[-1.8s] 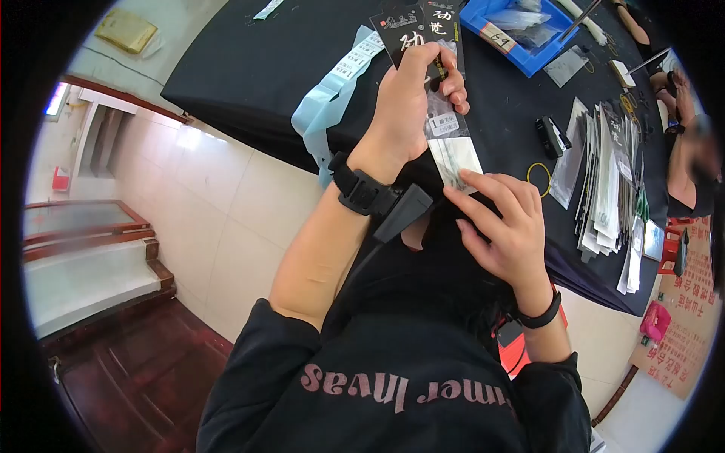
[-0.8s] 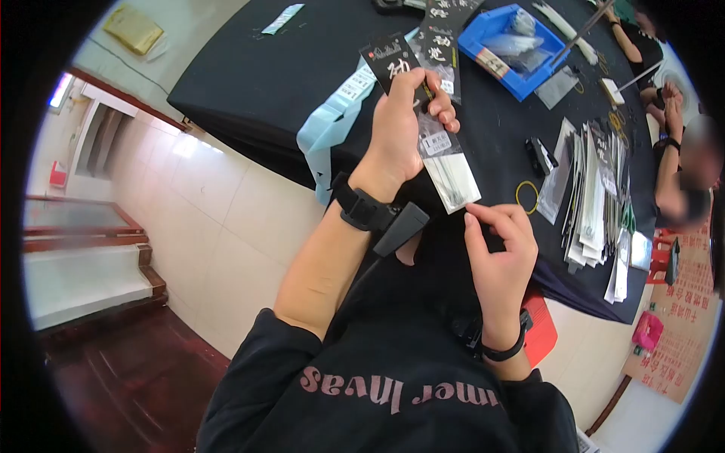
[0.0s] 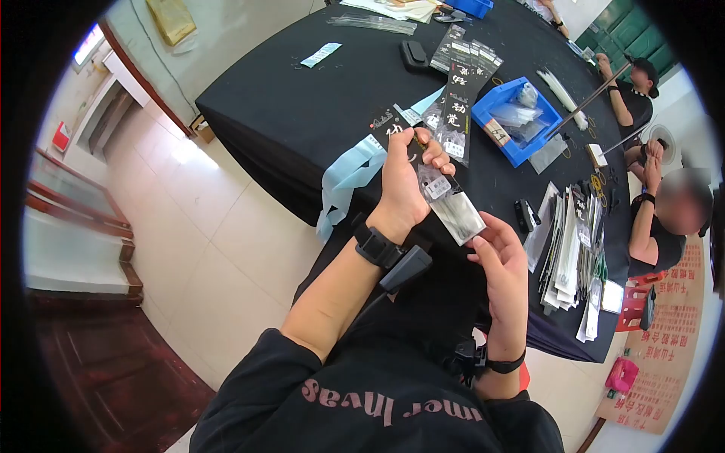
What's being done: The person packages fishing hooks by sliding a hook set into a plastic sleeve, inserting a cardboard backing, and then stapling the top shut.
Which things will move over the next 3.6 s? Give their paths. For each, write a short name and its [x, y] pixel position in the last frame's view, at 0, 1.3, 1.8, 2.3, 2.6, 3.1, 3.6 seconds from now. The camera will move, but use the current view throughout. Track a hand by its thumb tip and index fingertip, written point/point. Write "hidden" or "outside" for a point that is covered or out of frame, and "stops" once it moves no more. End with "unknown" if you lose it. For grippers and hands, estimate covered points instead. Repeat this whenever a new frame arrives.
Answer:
black and clear fishing hook package: [424, 168] [425, 198] [427, 214] [425, 215] stops
left hand: [411, 129]/[421, 143] [399, 162]/[419, 153] [401, 181]/[420, 179] [398, 187]/[415, 181] [400, 188]/[415, 184] [402, 186]/[415, 186] [398, 181]/[409, 183]
right hand: [473, 239]/[478, 215] [465, 257]/[492, 216] [463, 260]/[485, 225] [461, 257]/[482, 225] [460, 258]/[481, 224] [461, 260]/[482, 223] [470, 262]/[490, 224]

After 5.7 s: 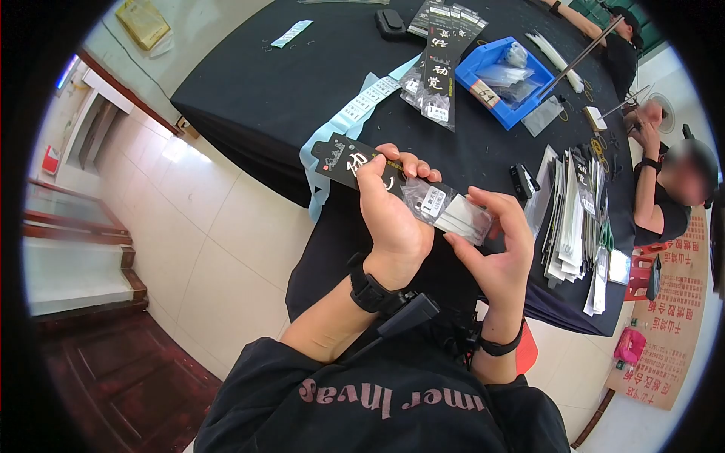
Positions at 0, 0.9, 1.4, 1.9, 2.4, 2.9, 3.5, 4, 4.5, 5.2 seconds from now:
black and clear fishing hook package: [406, 187] [407, 189] [408, 187] [406, 172] [417, 147] stops
right hand: [454, 236]/[476, 193] [451, 232]/[469, 190] [452, 232]/[469, 191] [457, 237]/[475, 192] [472, 227]/[481, 202] [458, 235]/[478, 200] [454, 230]/[479, 196] [456, 229]/[479, 196] [455, 229]/[478, 194] [454, 222]/[478, 190]

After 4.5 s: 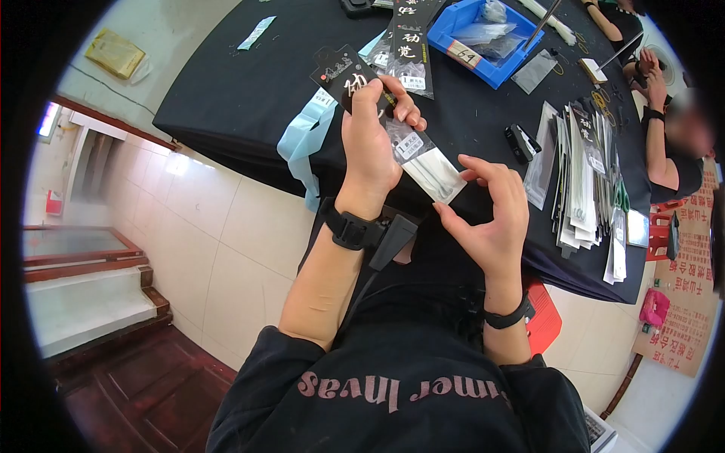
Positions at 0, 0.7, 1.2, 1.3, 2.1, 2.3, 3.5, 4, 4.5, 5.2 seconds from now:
black and clear fishing hook package: [392, 122] [392, 122] [392, 123] [392, 123] [392, 122] [391, 122] [405, 131] stops
right hand: [448, 205]/[467, 164] [445, 197]/[464, 159] [424, 179]/[441, 148] [424, 178]/[442, 147] [425, 179]/[445, 140] [424, 181]/[444, 140] [482, 195]/[482, 175] [479, 195]/[478, 178] [474, 197]/[475, 180] [478, 190]/[481, 172]

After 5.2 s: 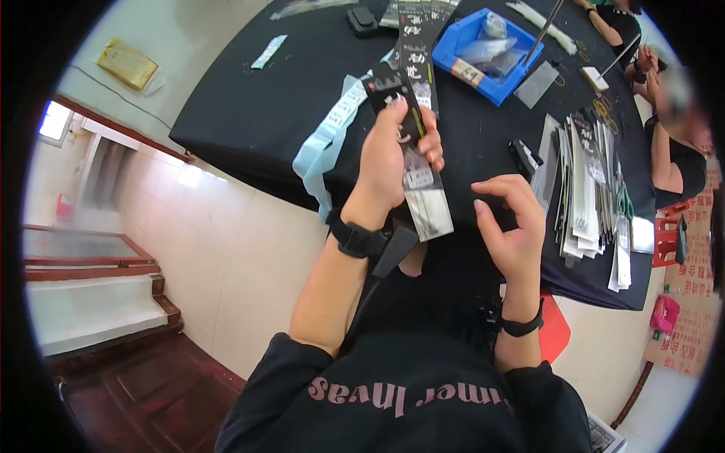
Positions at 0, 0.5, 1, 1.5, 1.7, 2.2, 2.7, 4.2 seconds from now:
black and clear fishing hook package: [412, 149] [458, 165] [458, 165] [457, 165] [455, 163] [480, 143] [479, 147] [487, 138]
left hand: [400, 100]/[431, 126] [473, 124]/[488, 153] [476, 142]/[488, 151] [475, 142]/[486, 151] [477, 142]/[486, 152] [475, 184]/[483, 164] [468, 200]/[477, 176] [465, 200]/[452, 140]
right hand: [481, 205]/[483, 187] [462, 97]/[466, 120] [459, 100]/[455, 117] [457, 98]/[461, 117] [452, 97]/[458, 117] [495, 79]/[492, 97] [499, 77]/[493, 92] [513, 80]/[509, 91]

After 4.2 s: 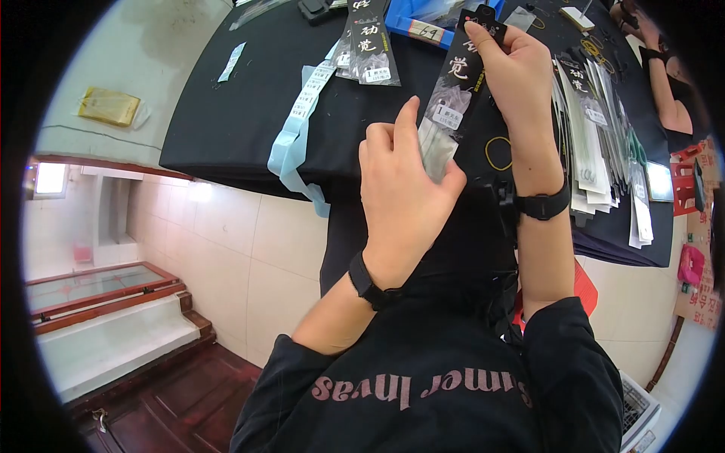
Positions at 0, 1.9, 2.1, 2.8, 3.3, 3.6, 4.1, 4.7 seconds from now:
left hand: [443, 167]/[412, 106] [451, 159]/[419, 103] [451, 158]/[419, 104] [448, 156]/[414, 103] [425, 148]/[432, 115] [422, 150]/[432, 120] [421, 160]/[430, 114] [415, 131]/[428, 97]

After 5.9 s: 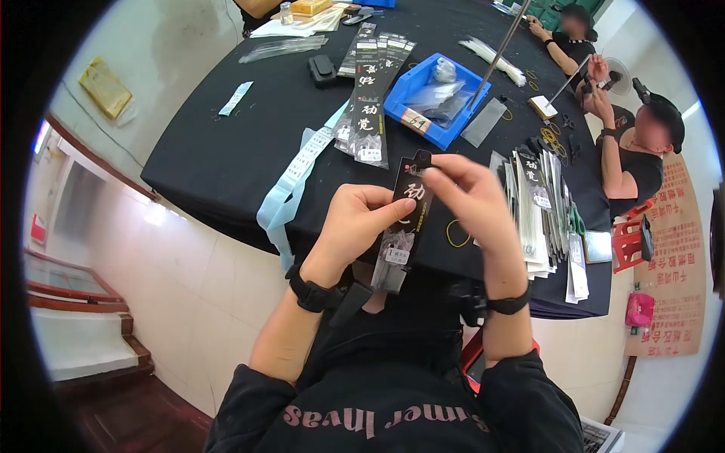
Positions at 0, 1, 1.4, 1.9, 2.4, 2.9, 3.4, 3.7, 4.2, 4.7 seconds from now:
black and clear fishing hook package: [406, 224] [405, 229] [404, 229] [405, 231] [406, 231] [406, 230] [408, 267] [413, 298] [420, 263] [383, 204]
small black stapler: hidden [432, 143] [424, 158] [426, 158] [426, 160] [429, 161] [449, 249] [464, 284] [470, 216] [504, 153]
left hand: [411, 204]/[408, 213] [411, 204]/[410, 211] [412, 205]/[410, 211] [413, 205]/[410, 212] [414, 207]/[410, 211] [415, 210]/[411, 210] [442, 274]/[447, 210] [448, 295]/[463, 232] [455, 264]/[461, 207] [396, 175]/[418, 165]
right hand: [427, 176]/[429, 166] [448, 129]/[432, 135] [433, 144]/[421, 146] [432, 144]/[421, 144] [432, 146]/[421, 145] [434, 154]/[427, 135] [436, 271]/[457, 198] [454, 288]/[470, 247] [475, 234]/[490, 163] [495, 159]/[509, 129]

